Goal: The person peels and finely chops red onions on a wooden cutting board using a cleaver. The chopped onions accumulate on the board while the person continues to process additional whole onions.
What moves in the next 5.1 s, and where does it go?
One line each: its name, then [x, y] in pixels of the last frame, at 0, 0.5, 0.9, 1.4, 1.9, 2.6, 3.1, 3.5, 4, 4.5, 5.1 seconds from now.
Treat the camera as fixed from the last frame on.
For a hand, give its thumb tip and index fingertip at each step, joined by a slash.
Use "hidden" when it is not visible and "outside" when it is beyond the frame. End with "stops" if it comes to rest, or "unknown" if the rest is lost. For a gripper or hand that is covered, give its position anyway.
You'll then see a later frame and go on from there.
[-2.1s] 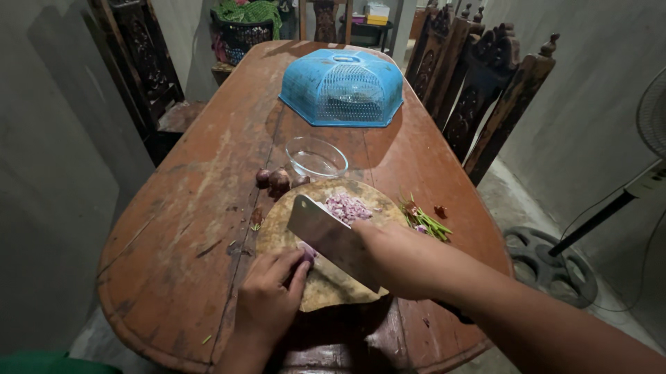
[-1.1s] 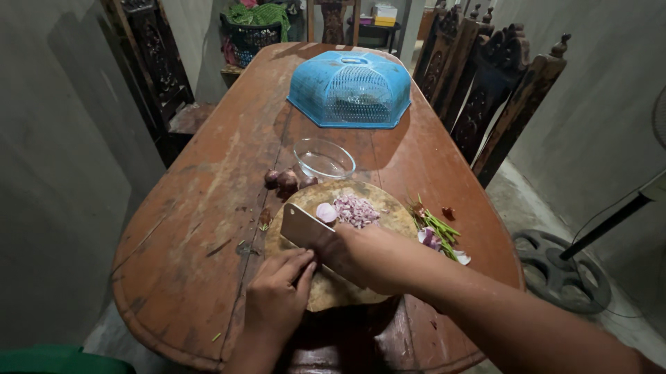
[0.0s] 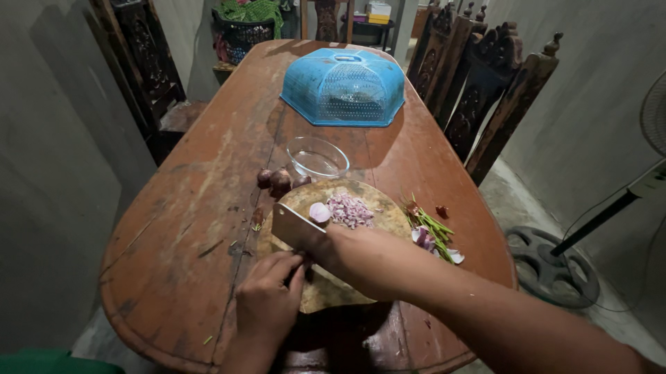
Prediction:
steel cleaver with black handle: [306, 236] [308, 234] [317, 243] [307, 237] [300, 230] [309, 238] [291, 231] [305, 221] [347, 231] [346, 234] [343, 237]
left hand: [300, 269]/[297, 257] [300, 269]/[297, 259] [301, 267]/[298, 258] [301, 266]/[297, 257] [300, 265]/[298, 255] [301, 267]/[296, 258] [298, 270]/[295, 260] [302, 267]/[298, 258] [289, 265]/[301, 219] [301, 270]/[321, 244] [303, 262]/[286, 228]
right hand: [325, 255]/[335, 248] [341, 261]/[342, 240] [353, 270]/[349, 245] [323, 253]/[339, 247] [324, 258]/[338, 243] [332, 264]/[340, 245] [312, 252]/[326, 249] [334, 249]/[337, 232] [378, 254]/[361, 231] [372, 256]/[374, 241] [370, 259]/[369, 246]

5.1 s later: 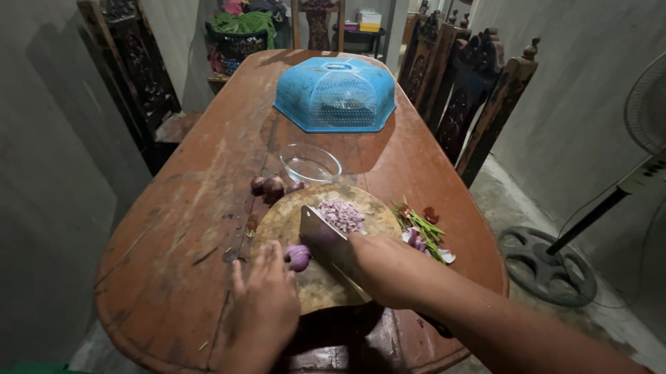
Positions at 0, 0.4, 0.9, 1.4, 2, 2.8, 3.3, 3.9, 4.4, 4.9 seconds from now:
steel cleaver with black handle: [331, 245] [322, 248] [342, 241] [322, 244] [321, 245] [329, 250] [310, 238] [326, 250] [308, 236] [324, 247]
left hand: [293, 271]/[276, 237] [297, 269]/[285, 246] [306, 267]/[290, 237] [305, 268]/[293, 241] [306, 263]/[299, 247] stops
right hand: [357, 266]/[356, 253] [336, 264]/[349, 259] [369, 265]/[368, 246] [337, 271]/[345, 259] [336, 274]/[341, 252] [360, 277]/[348, 250] [343, 271]/[339, 257] [363, 280]/[359, 264] [331, 263]/[337, 249] [355, 268]/[357, 261]

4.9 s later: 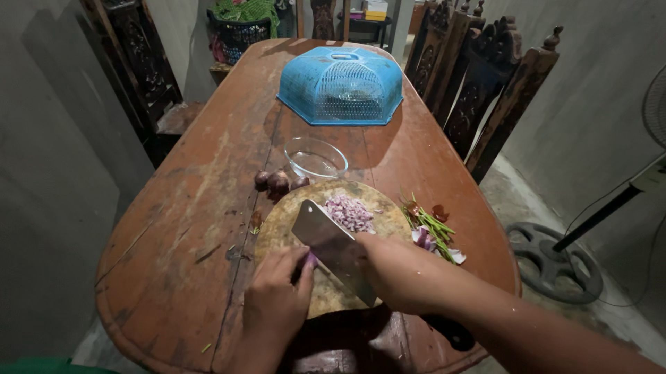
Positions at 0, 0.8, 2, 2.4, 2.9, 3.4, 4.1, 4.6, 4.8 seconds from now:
steel cleaver with black handle: [331, 245] [305, 230] [302, 227] [312, 224] [324, 244] [305, 233] [297, 218] [312, 231] [314, 238]
right hand: [364, 268]/[366, 260] [322, 259]/[334, 244] [333, 263]/[337, 246] [339, 250]/[346, 250] [360, 271]/[358, 256] [320, 265]/[327, 256] [316, 245]/[326, 234] [337, 247]/[343, 247] [335, 264]/[343, 256]

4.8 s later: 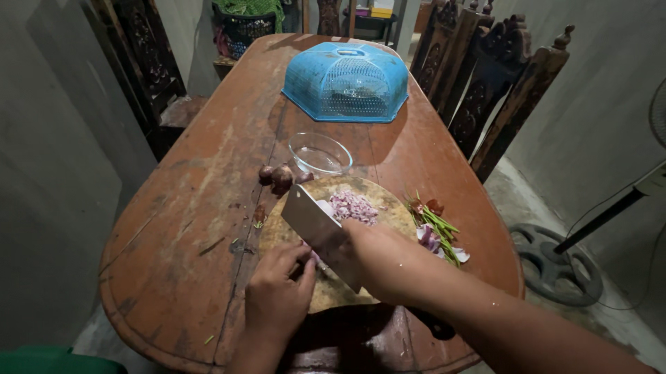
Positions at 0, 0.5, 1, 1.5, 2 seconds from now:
steel cleaver with black handle: [319, 232] [307, 224] [297, 213] [311, 221] [314, 230]
right hand: [341, 258]/[348, 250] [330, 259]/[341, 244] [326, 248]/[328, 230] [334, 244]/[343, 241] [335, 256]/[349, 247]

